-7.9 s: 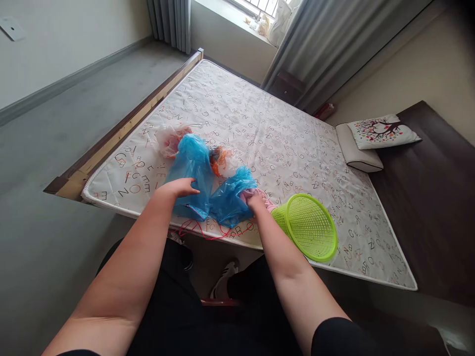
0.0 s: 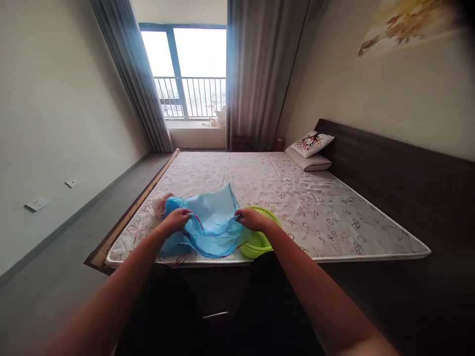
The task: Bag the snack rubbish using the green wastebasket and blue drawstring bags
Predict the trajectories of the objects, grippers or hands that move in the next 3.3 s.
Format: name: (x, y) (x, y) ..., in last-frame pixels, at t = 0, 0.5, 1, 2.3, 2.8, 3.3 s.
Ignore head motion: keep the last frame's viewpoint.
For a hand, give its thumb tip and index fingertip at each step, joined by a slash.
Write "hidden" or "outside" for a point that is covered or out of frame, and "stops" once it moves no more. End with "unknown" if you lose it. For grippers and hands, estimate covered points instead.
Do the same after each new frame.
blue drawstring bag: (212, 223) (238, 183) (253, 182) (272, 214) (258, 224) (257, 220)
right hand: (238, 221)/(235, 221) (302, 173)/(295, 154) (303, 188)/(303, 181) (300, 216)/(297, 214) (263, 214)/(264, 221) (273, 216)/(273, 219)

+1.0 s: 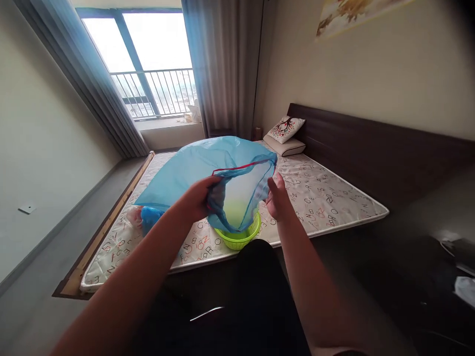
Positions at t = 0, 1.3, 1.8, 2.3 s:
blue drawstring bag: (215, 178) (245, 207) (237, 217) (236, 213)
left hand: (224, 179)/(218, 185) (222, 208)/(217, 203) unknown
right hand: (267, 176)/(271, 169) (271, 204)/(270, 201) (242, 206)/(243, 213) (251, 207)/(252, 210)

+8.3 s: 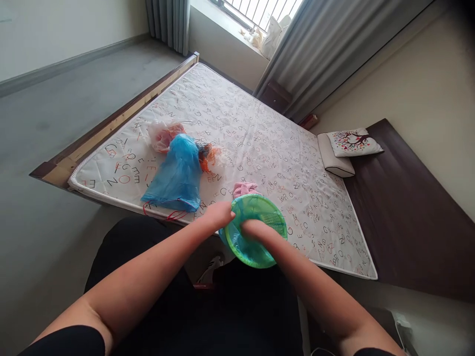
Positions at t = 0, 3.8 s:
green mesh wastebasket: (255, 230) (243, 212)
blue drawstring bag: (253, 228) (242, 206)
orange and clear snack wrapper: (210, 156) (247, 214)
left hand: (231, 214)/(230, 214) (252, 197)/(246, 207)
right hand: (236, 232)/(239, 232) (227, 246)/(228, 227)

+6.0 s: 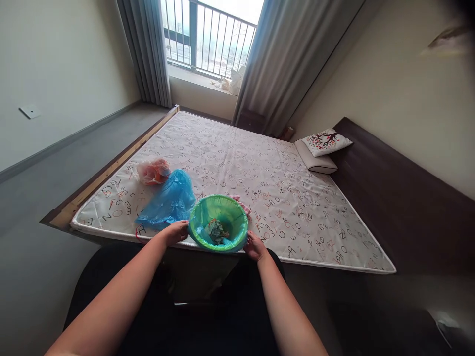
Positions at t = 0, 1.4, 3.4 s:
left hand: (195, 224)/(191, 224) (192, 224)/(190, 217) (203, 204)/(197, 202)

